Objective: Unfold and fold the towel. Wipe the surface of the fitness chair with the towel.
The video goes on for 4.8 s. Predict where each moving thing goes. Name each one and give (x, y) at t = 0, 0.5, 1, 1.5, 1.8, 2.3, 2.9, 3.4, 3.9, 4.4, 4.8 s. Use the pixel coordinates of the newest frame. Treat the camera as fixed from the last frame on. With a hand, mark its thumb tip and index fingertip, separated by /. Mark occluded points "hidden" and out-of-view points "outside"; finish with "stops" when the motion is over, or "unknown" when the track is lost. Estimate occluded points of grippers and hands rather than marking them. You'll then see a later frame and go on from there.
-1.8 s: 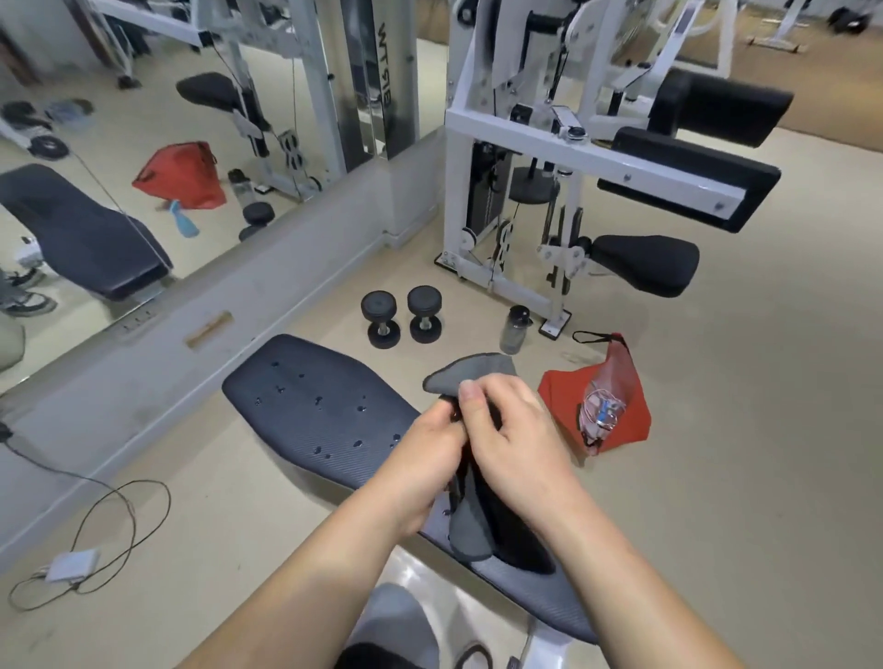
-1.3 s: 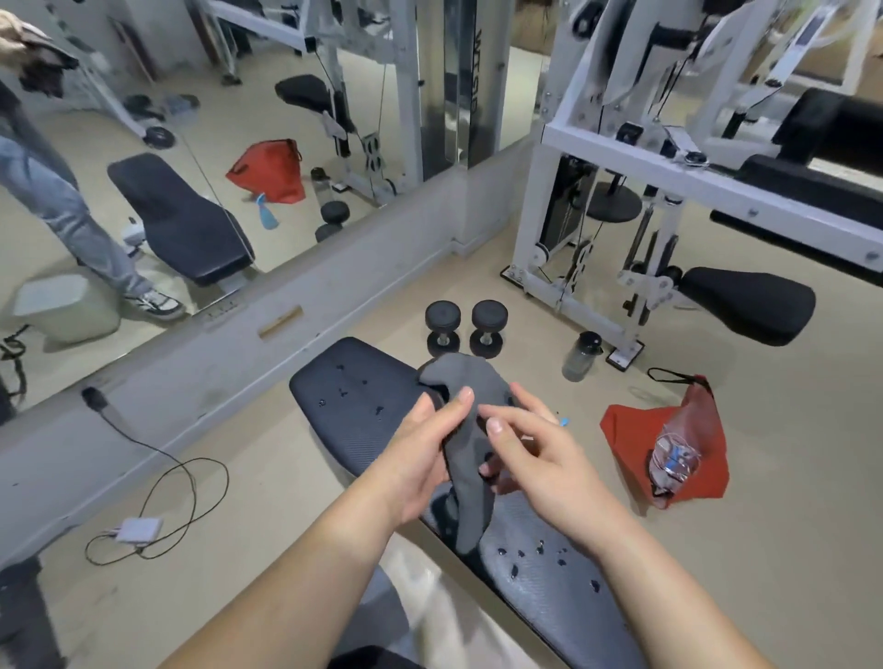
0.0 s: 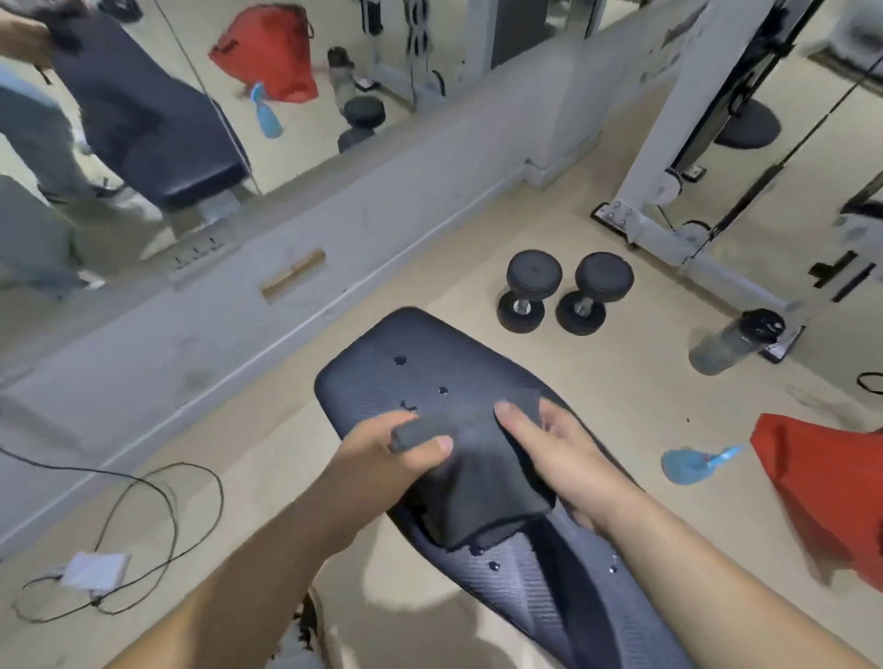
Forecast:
gray towel with green lining: (475, 472) (456, 457) (479, 392) (451, 363) (419, 389) (413, 333) (369, 373) (352, 438) (388, 393) (477, 370) (409, 416)
left hand: (449, 443)/(436, 456) (443, 414)/(436, 401) (358, 421)/(354, 395) (334, 415)/(344, 397) (331, 412)/(334, 395) (322, 412)/(332, 381) (311, 415)/(316, 416) (303, 420)/(318, 390) (319, 416)/(332, 395) (338, 421)/(354, 413) (336, 418)/(352, 405)
right hand: (496, 408)/(484, 417) (456, 434)/(438, 428) (442, 407)/(459, 409) (417, 376)/(442, 342) (387, 412)/(405, 370) (384, 343)/(401, 314) (350, 397)/(355, 359) (343, 485)/(333, 435) (368, 422)/(372, 382) (441, 382)/(460, 349) (396, 442)/(397, 402)

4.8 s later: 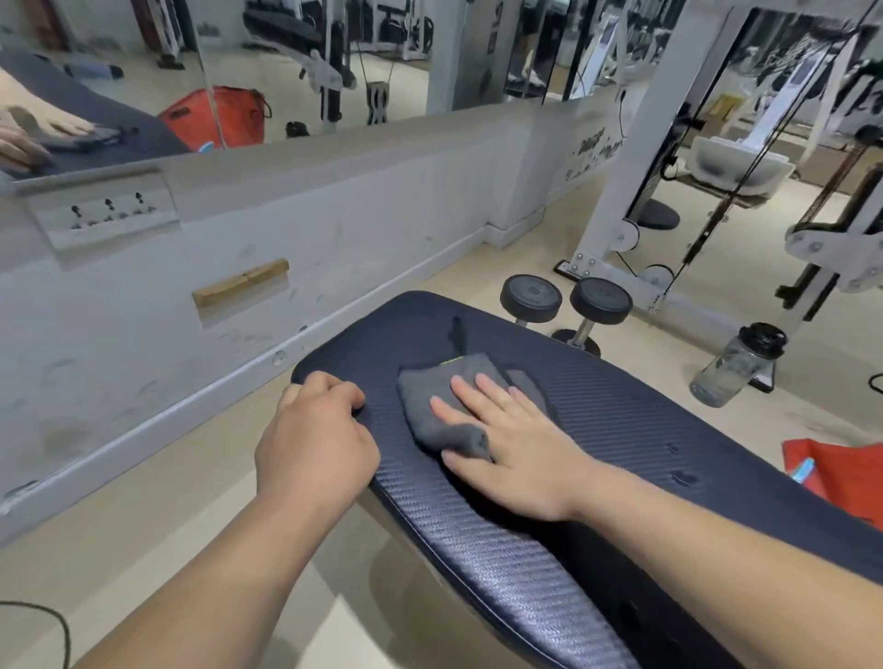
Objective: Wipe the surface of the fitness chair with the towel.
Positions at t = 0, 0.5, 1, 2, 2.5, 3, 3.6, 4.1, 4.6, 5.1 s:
gray towel with green lining: (462, 403) (475, 464) (520, 457) (567, 439) (589, 542) (599, 509) (563, 425) (703, 464) (717, 471) (722, 474)
left hand: (343, 416)/(365, 399) (353, 422)/(373, 409) (412, 433)/(425, 430) (475, 435)/(499, 426) (484, 472)/(501, 475) (557, 575)/(593, 478) (600, 476)/(598, 406) (721, 524)/(748, 468) (698, 520)/(745, 468) (675, 505)/(749, 468)
right hand: (448, 444)/(437, 388) (469, 537)/(446, 460) (487, 520)/(483, 436) (536, 485)/(535, 422) (573, 638)/(545, 527) (591, 604)/(561, 482) (783, 500)/(770, 524) (838, 511)/(804, 509) (832, 513)/(796, 494) (826, 519)/(788, 509)

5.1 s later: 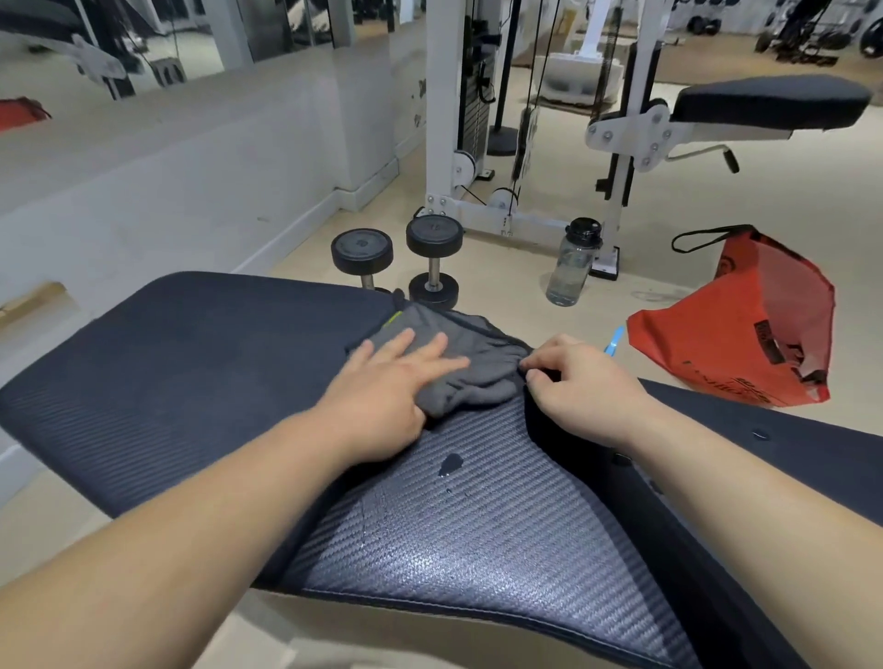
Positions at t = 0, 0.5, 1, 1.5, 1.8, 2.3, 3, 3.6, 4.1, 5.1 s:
gray towel with green lining: (441, 359) (418, 377) (391, 406) (368, 399) (430, 461) (432, 359) (563, 410) (414, 381) (371, 446) (381, 437)
left hand: (405, 400)/(466, 346) (372, 419)/(434, 361) (323, 456)/(402, 390) (315, 451)/(382, 379) (343, 513)/(442, 438) (396, 403)/(438, 342) (518, 450)/(600, 400) (371, 428)/(421, 358) (337, 512)/(415, 423) (278, 428)/(328, 405)
right hand: (531, 369)/(515, 372) (521, 379)/(512, 377) (522, 384)/(515, 377) (516, 373)/(515, 385) (546, 357)/(535, 359) (607, 359)/(589, 367) (614, 357)/(597, 356) (534, 372)/(523, 368) (428, 431)/(421, 412) (443, 491)/(417, 454)

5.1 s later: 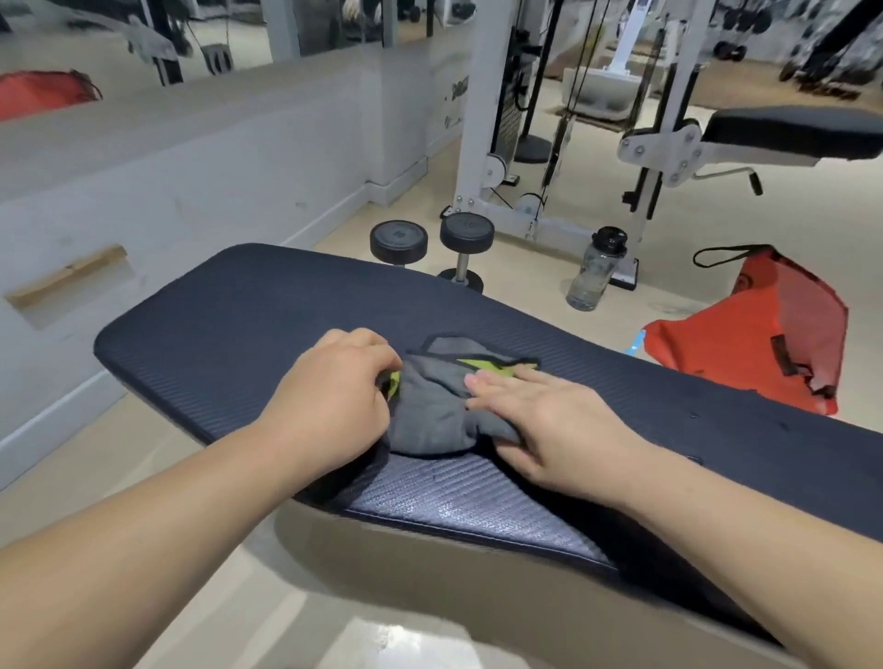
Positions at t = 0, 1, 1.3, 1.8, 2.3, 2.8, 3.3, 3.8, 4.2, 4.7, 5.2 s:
gray towel with green lining: (448, 397) (634, 415) (658, 434) (643, 490) (638, 437) (603, 389) (651, 425) (739, 544) (708, 524) (665, 454) (668, 419)
left hand: (362, 381)/(401, 367) (570, 378)/(603, 379) (583, 397)/(617, 394) (633, 436)/(655, 431) (628, 504)/(641, 438) (605, 417)/(642, 382) (679, 478)/(717, 432) outside/(786, 628) (668, 619)/(750, 587) (652, 497)/(729, 458) (607, 446)/(659, 441)
right hand: (504, 447)/(475, 417) (693, 458)/(638, 413) (698, 498)/(642, 440) (702, 542)/(622, 490) (647, 470)/(614, 434) (844, 420)/(830, 454) (828, 429)/(804, 436) (836, 444)/(813, 442) (791, 458)/(766, 415) (770, 457)/(737, 417) (679, 456)/(657, 407)

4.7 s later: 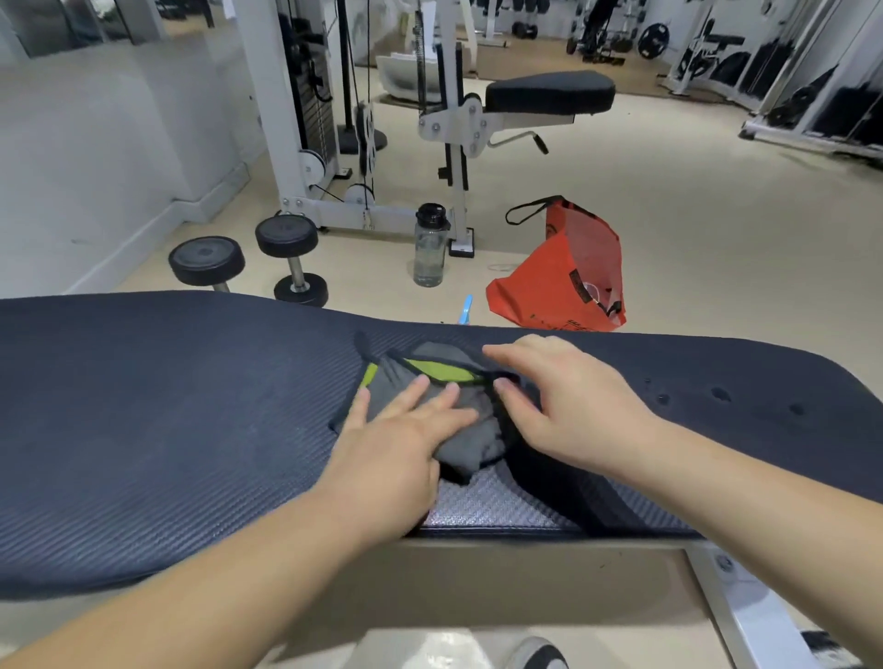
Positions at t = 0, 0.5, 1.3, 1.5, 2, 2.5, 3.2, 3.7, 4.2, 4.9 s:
gray towel with green lining: (430, 407) (434, 374) (543, 347) (527, 386) (557, 362) (537, 365) (661, 408) (638, 367) (751, 387) (811, 352)
left hand: (425, 451)/(482, 393) (378, 417)/(428, 397) (462, 383)/(498, 331) (510, 396)/(546, 351) (545, 376)/(538, 364) (567, 393)/(551, 387) (656, 442)/(633, 429) (661, 380)/(634, 368) (784, 426)/(759, 398) (817, 372)/(816, 356)
right hand: (504, 383)/(485, 355) (447, 405)/(435, 365) (541, 386)/(546, 346) (540, 417)/(508, 380) (680, 367)/(660, 351) (743, 402)/(725, 398) outside/(882, 422) outside outside outside

